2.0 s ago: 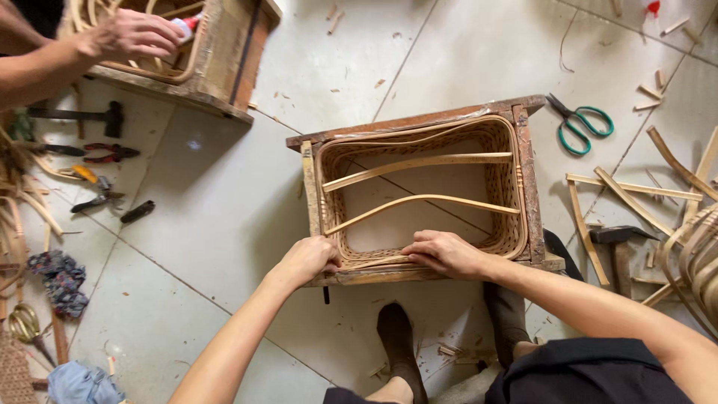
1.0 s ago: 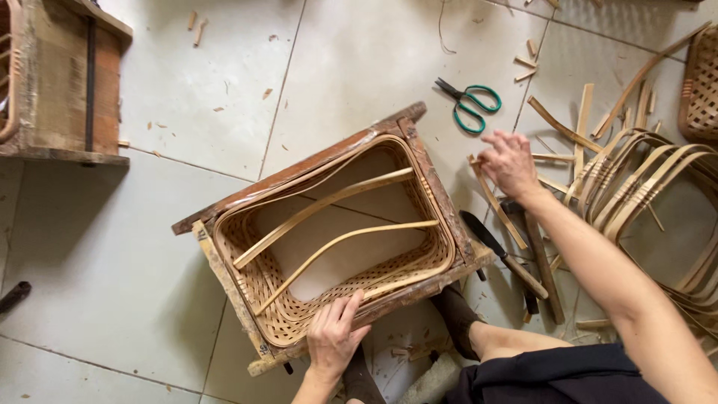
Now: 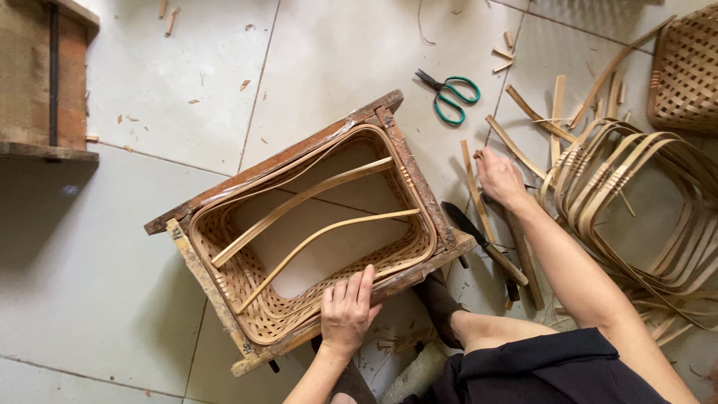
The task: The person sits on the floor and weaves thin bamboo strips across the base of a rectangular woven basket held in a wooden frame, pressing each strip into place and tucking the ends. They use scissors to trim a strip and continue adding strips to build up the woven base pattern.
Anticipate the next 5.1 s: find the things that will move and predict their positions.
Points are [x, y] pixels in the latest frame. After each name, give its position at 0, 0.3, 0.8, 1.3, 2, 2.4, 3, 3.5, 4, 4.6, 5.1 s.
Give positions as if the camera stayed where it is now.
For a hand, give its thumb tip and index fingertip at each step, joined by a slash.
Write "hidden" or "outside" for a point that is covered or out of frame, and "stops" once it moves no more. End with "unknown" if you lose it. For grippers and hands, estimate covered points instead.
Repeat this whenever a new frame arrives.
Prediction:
wooden-handled hammer: [522, 249] [522, 249] [522, 249] [522, 249] [525, 209] [487, 262] [481, 272] [479, 269] [504, 198] [491, 196] [491, 196]
thin bamboo strip: [489, 174] [502, 197] [448, 185] [445, 196] [445, 196] [445, 196] [445, 196] [445, 196] [445, 196] [453, 184] [373, 208]
left hand: [376, 306]/[367, 265] [376, 308]/[366, 269] [381, 299]/[369, 271] [382, 301]/[370, 265] [380, 300]/[369, 265] [379, 301]/[370, 265] [379, 301]/[372, 266] [380, 302]/[373, 268] [382, 301]/[371, 267] [383, 297]/[374, 269] [386, 291]/[374, 269]
right hand: [476, 161]/[478, 157] [489, 177]/[490, 180] [421, 111]/[410, 119] [495, 180]/[503, 173] [509, 189]/[517, 187] [472, 262]/[468, 255] [472, 276]/[455, 249] [466, 274]/[450, 244] [502, 198]/[514, 178] [449, 153]/[450, 150] [366, 110]/[359, 125]

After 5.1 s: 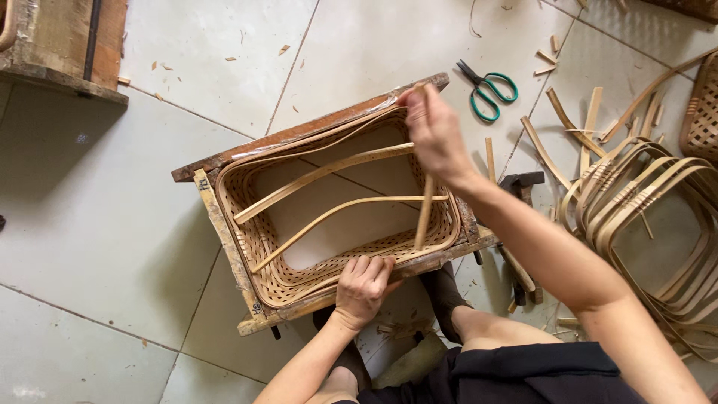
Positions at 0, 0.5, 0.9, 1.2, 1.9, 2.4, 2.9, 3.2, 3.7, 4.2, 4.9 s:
thin bamboo strip: [427, 185] [410, 190] [409, 196] [410, 199] [408, 199] [404, 185] stops
thin bamboo strip: [490, 166] [490, 166] [490, 166] [490, 166] [490, 166] [490, 166] [486, 157] [422, 128] [369, 199] [379, 201] [374, 204]
left hand: [396, 281]/[389, 258] [408, 264]/[385, 238] [345, 143]/[340, 128] [343, 138]/[335, 131] [343, 136]/[335, 131] [356, 241]/[346, 224] [375, 298]/[362, 269] [372, 295]/[364, 269] [375, 299]/[364, 277] [324, 144]/[319, 133] [294, 157]/[293, 149]
right hand: [411, 93]/[399, 109] [379, 122]/[380, 129] [375, 128]/[385, 132] [382, 138]/[383, 140] [378, 141]/[381, 139] [464, 96]/[460, 95] [479, 113]/[482, 118] [484, 61]/[464, 65] [362, 140]/[360, 146] [362, 157]/[362, 154] [489, 88]/[489, 78]

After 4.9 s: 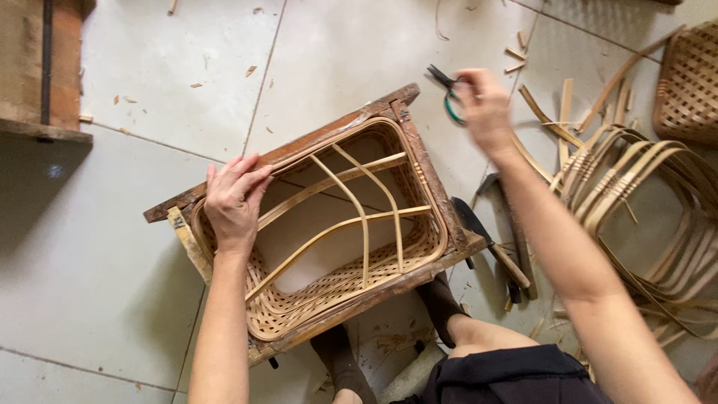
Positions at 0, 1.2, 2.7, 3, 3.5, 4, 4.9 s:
woven basket in wooden frame: [319, 227] [327, 215] [325, 227] [329, 226] [336, 250] [334, 242] [326, 237]
thin bamboo strip: [532, 160] [331, 227] [321, 245] stops
left hand: [270, 175]/[268, 168] [350, 302]/[331, 287] [269, 180]/[247, 154] [270, 179]/[248, 157] [281, 231]/[250, 208] [272, 207]/[244, 186] [267, 197]/[270, 185]
right hand: [460, 88]/[459, 78] [310, 163]/[313, 169] [505, 110]/[521, 81] [421, 144]/[418, 132] [431, 194]/[429, 152] [419, 177]/[418, 142] [339, 176]/[352, 173]

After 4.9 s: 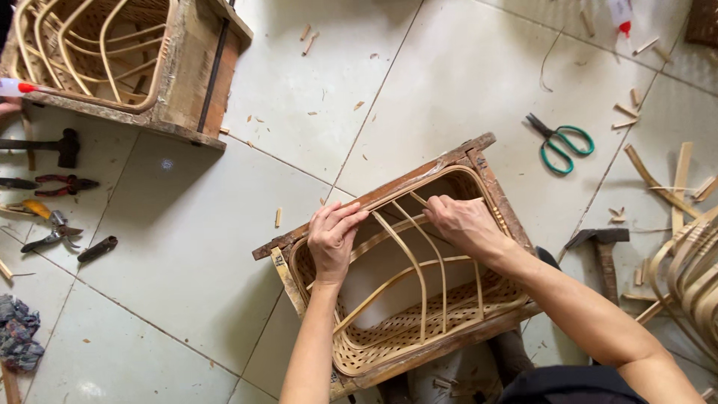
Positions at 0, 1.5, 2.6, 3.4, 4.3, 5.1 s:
green-handled scissors: [559, 141] [559, 141] [550, 142] [509, 165] [447, 185] [421, 191]
thin bamboo strip: [471, 249] [460, 284] [536, 271] [536, 271] hidden hidden
thin bamboo strip: [438, 258] [442, 282] hidden hidden hidden hidden
thin bamboo strip: [416, 266] [426, 279] hidden hidden hidden hidden
left hand: [358, 222]/[363, 211] [355, 222]/[350, 218] [375, 227]/[376, 221] [383, 247]/[382, 219] [387, 249]/[382, 220] [386, 252]/[383, 221]
right hand: [426, 213]/[438, 211] [381, 232]/[395, 222] [546, 156]/[563, 132] [501, 173]/[505, 152] [438, 195]/[433, 169] [422, 188]/[426, 173]

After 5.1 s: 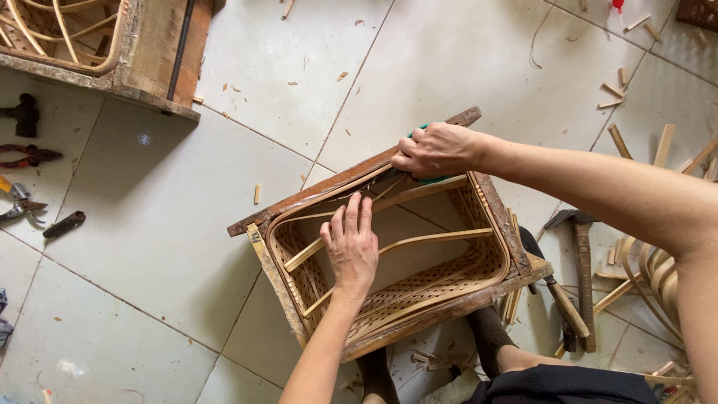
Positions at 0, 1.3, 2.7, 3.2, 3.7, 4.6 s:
green-handled scissors: [404, 168] [387, 179] [377, 185] [364, 190] [360, 190] [473, 86]
left hand: [367, 230]/[364, 198] [364, 230]/[366, 201] [369, 238]/[366, 222] [382, 234]/[368, 221] [386, 234]/[369, 224] [358, 195]/[355, 192]
right hand: [405, 165]/[410, 150] [393, 193]/[381, 158] [366, 179]/[373, 168] [362, 182]/[364, 174] [356, 184]/[353, 171] [462, 75]/[466, 74]

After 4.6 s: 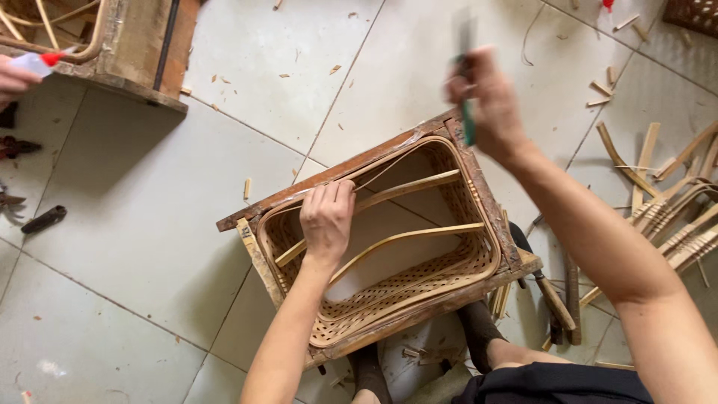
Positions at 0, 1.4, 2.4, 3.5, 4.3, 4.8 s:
green-handled scissors: [464, 81] [504, 151] stops
thin bamboo strip: hidden [503, 246] [470, 228] [451, 227] [438, 217] [438, 217]
left hand: [349, 190]/[347, 187] [433, 326]/[422, 295] [435, 320]/[433, 291] [379, 171]/[378, 163] [416, 333]/[401, 308] [415, 332]/[408, 304]
right hand: [454, 70]/[458, 69] [497, 224]/[504, 220] [450, 153]/[439, 159] [414, 177]/[415, 171] [500, 220]/[514, 215] [502, 218]/[503, 215]

